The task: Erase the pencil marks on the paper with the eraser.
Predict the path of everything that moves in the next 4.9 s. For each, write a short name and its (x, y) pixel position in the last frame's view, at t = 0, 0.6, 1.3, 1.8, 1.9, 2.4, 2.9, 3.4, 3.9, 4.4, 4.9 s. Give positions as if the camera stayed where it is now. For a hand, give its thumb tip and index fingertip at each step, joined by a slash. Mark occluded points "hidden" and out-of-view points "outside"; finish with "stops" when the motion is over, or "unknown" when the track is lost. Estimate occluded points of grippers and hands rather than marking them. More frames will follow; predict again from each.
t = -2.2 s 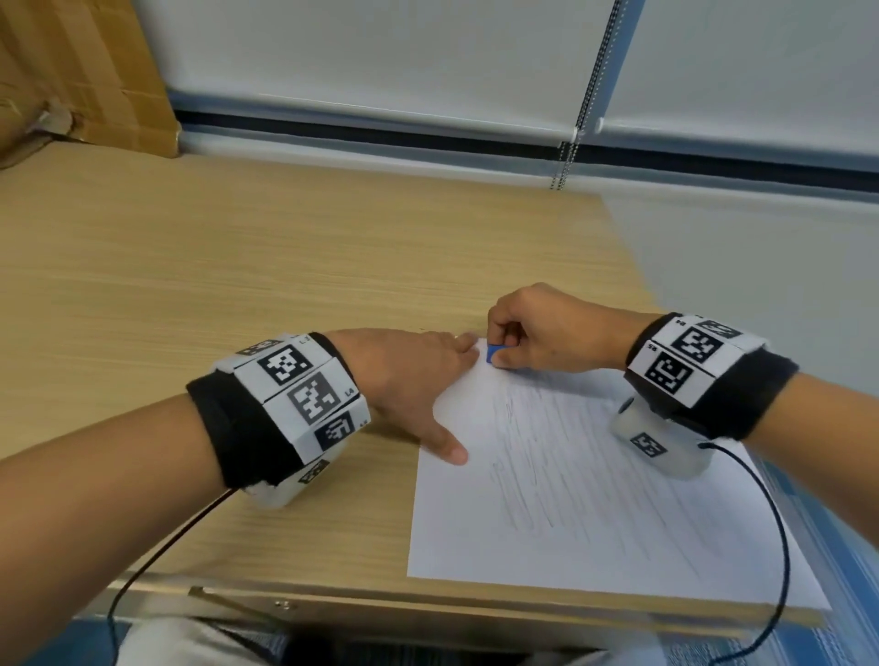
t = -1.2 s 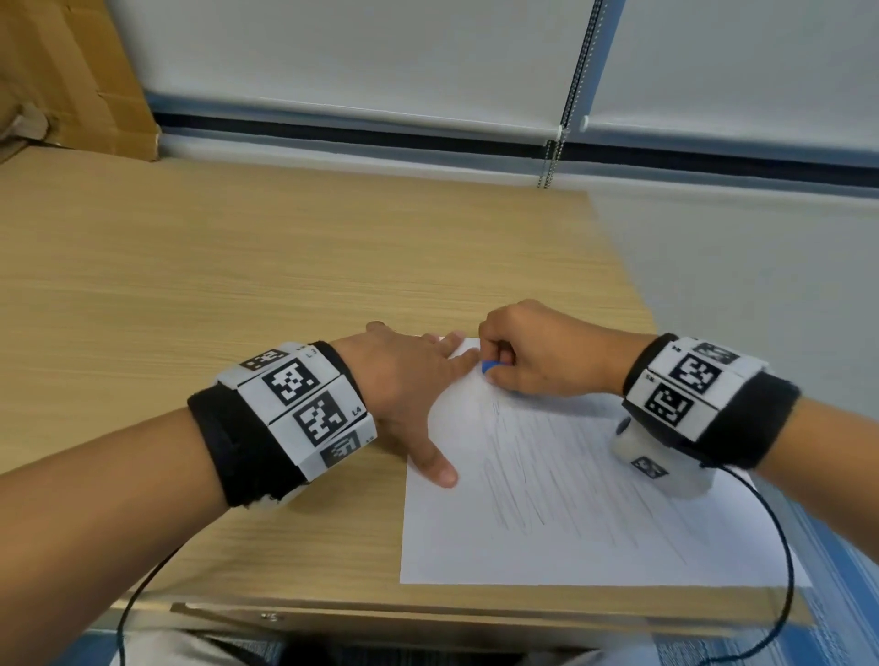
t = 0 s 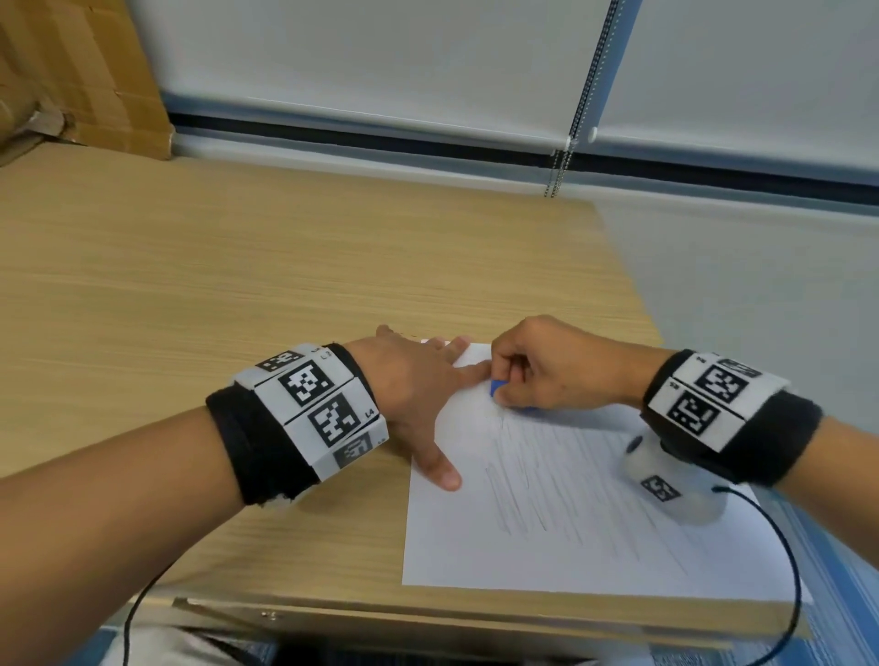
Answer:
blue eraser: (497, 389) (511, 378) (499, 434) (504, 399) (496, 455) (514, 394) (494, 421) (491, 434) (485, 422) (497, 506) (500, 493)
right hand: (494, 394)/(502, 393) (508, 386)/(515, 385) (501, 435)/(508, 432) (502, 403)/(511, 403) (493, 456)/(502, 451) (510, 401)/(517, 399) (493, 421)/(499, 416) (491, 444)/(497, 440) (482, 433)/(486, 429) (491, 508)/(491, 500) (496, 503)/(497, 497)

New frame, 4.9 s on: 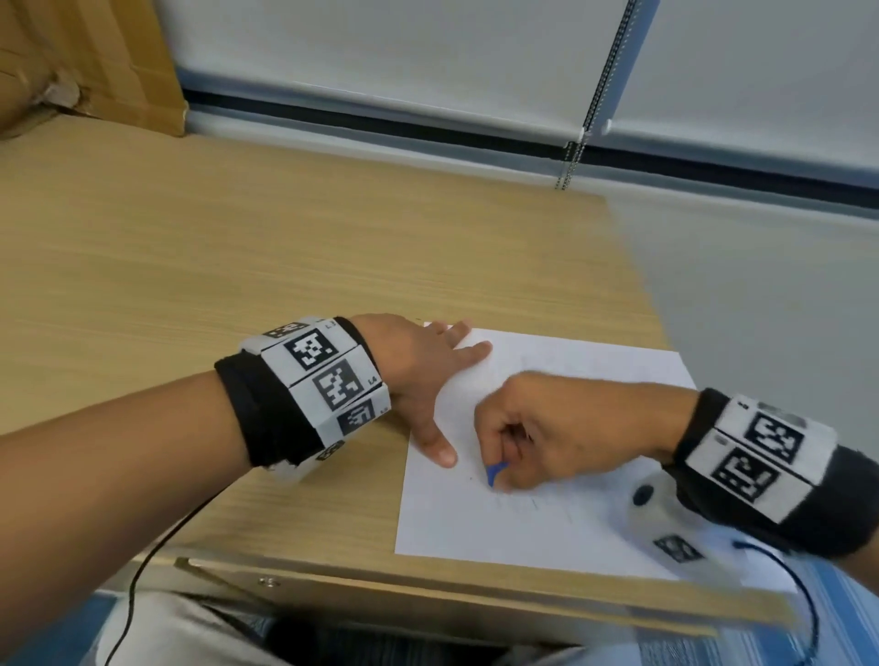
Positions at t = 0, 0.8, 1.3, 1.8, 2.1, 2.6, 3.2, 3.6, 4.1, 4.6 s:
blue eraser: (496, 472) (497, 433) (519, 490) (506, 417) (498, 433) (516, 508) (531, 481) (524, 501) (534, 499) (538, 477)
left hand: (442, 463)/(487, 338) (441, 464)/(490, 341) (439, 464)/(488, 339) (440, 463)/(489, 340) (439, 464)/(488, 342) (441, 464)/(485, 338) (467, 511)/(488, 352) stops
right hand: (491, 482)/(493, 476) (495, 443)/(498, 437) (511, 491)/(514, 484) (499, 428)/(502, 421) (491, 449)/(494, 443) (506, 509)/(508, 499) (511, 481)/(517, 475) (503, 496)/(508, 492) (512, 493)/(517, 490) (518, 480)/(516, 479)

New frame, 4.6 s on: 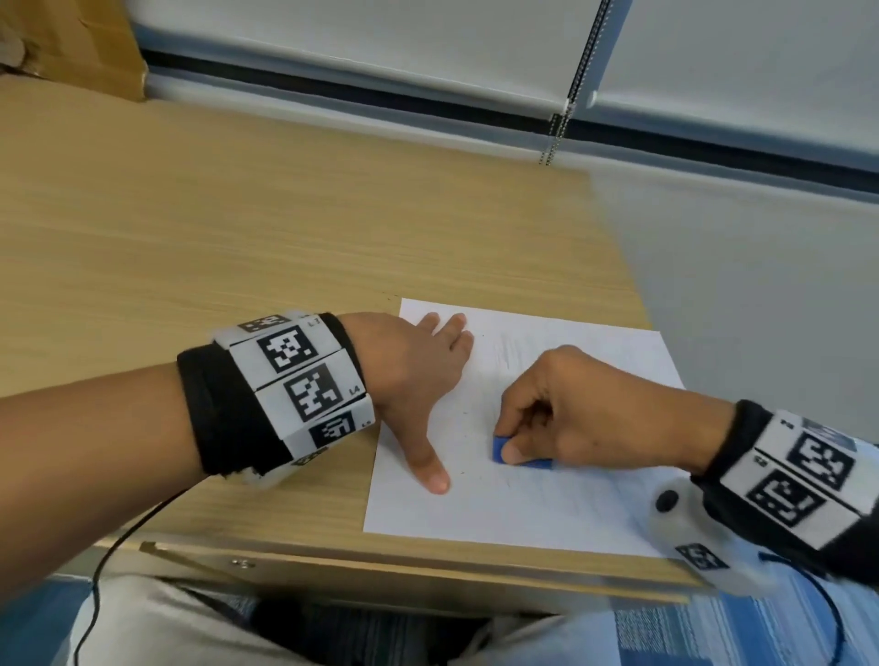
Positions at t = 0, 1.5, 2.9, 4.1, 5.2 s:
blue eraser: (515, 453) (516, 419) (507, 443) (513, 371) (523, 370)
right hand: (495, 456)/(493, 455) (502, 417)/(501, 415) (490, 439)/(490, 437) (494, 365)/(500, 363) (503, 360)/(507, 357)

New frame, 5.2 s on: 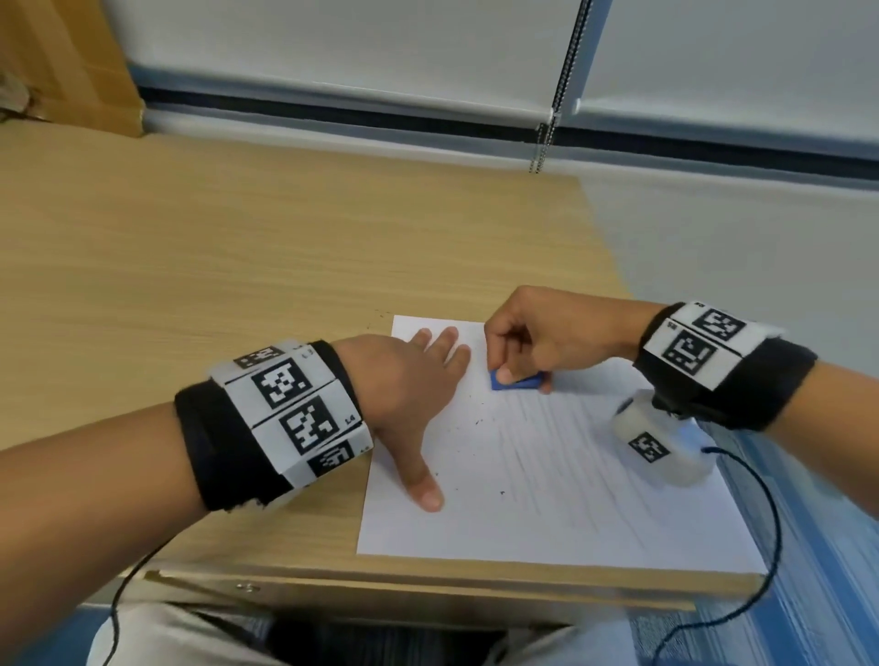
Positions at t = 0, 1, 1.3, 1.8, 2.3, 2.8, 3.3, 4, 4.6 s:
blue eraser: (515, 380) (514, 417) (520, 436) (523, 408) (523, 434) (526, 483) (521, 454) (534, 483) (611, 523)
left hand: (428, 508)/(465, 340) (423, 507)/(479, 343) (424, 505)/(478, 343) (422, 507)/(475, 342) (423, 506)/(476, 344) (423, 506)/(474, 342) (422, 506)/(474, 343) (422, 504)/(473, 342) (426, 476)/(472, 352)
right hand: (495, 371)/(499, 368) (493, 408)/(497, 404) (500, 427)/(500, 425) (500, 398)/(512, 395) (498, 429)/(504, 426) (497, 472)/(505, 468) (498, 449)/(502, 451) (514, 479)/(516, 481) (581, 529)/(573, 513)

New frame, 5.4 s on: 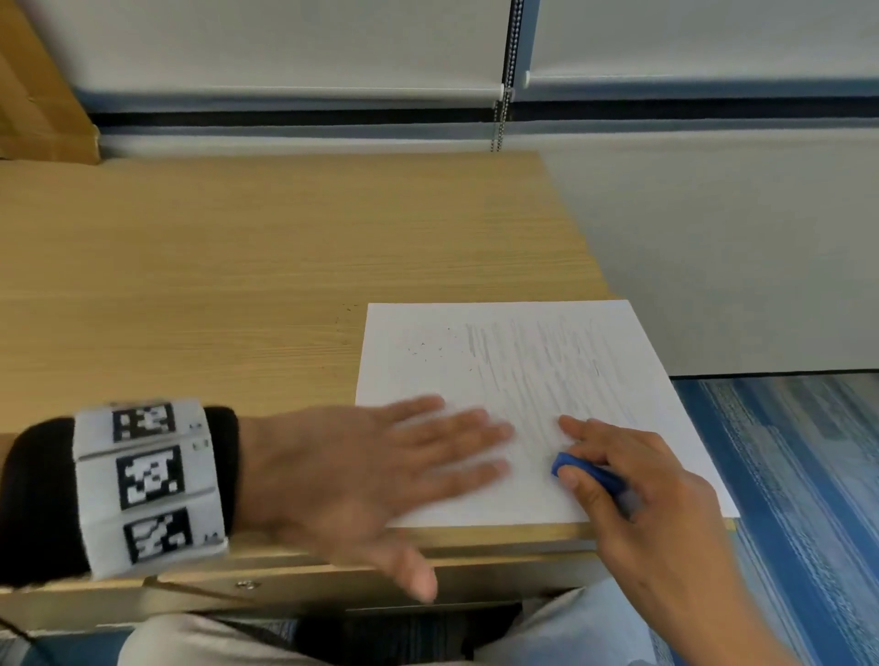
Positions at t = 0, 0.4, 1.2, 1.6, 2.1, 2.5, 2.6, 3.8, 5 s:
blue eraser: (589, 474) (594, 478) (594, 476) (593, 476) (592, 476) (588, 439) (584, 397) (490, 336) (501, 349)
left hand: (432, 579)/(495, 451) (407, 479)/(430, 368) (483, 432)/(495, 344) (502, 466)/(521, 376) (457, 390)/(436, 307) (442, 410)/(451, 297) (438, 410)/(451, 296) (435, 420)/(463, 296) (433, 421)/(459, 295)
right hand: (555, 482)/(550, 462) (563, 481)/(565, 456) (566, 489)/(560, 452) (570, 482)/(558, 464) (567, 484)/(558, 469) (559, 449)/(554, 448) (548, 397)/(545, 400) (479, 331)/(480, 327) (488, 345)/(491, 341)

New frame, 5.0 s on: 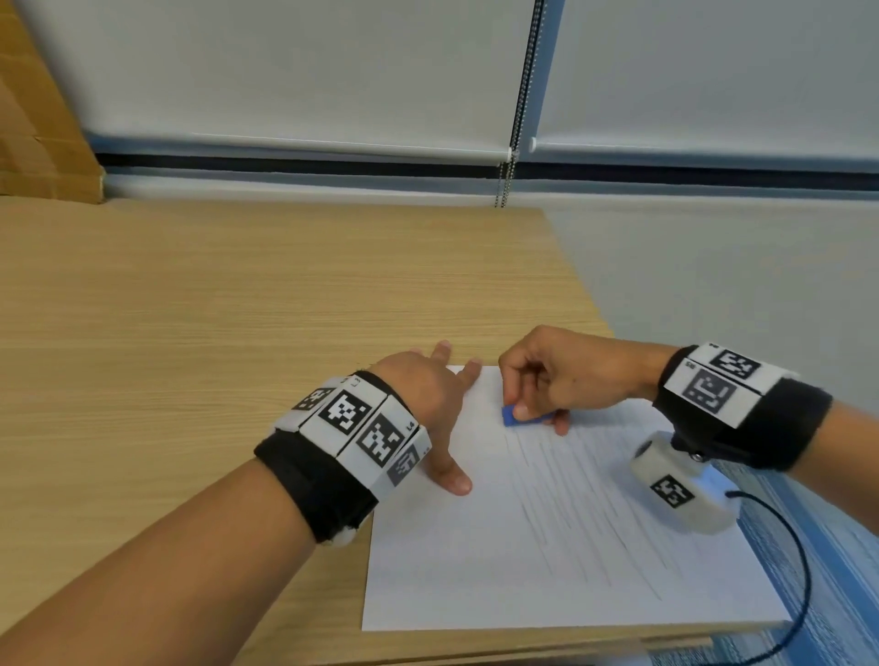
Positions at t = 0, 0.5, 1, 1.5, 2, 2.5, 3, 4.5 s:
blue eraser: (523, 416) (524, 391) (527, 423) (525, 420) (536, 489) (537, 454) (535, 457) (535, 464)
left hand: (455, 495)/(477, 357) (457, 494)/(476, 357) (455, 495)/(477, 357) (455, 493)/(476, 357) (454, 493)/(476, 357) (453, 485)/(487, 355) (471, 529)/(505, 388) (474, 524)/(475, 372)
right hand: (510, 412)/(513, 408) (512, 385)/(517, 382) (511, 417)/(515, 413) (510, 417)/(515, 414) (522, 478)/(522, 474) (525, 442)/(528, 443) (522, 451)/(525, 452) (524, 457)/(524, 458)

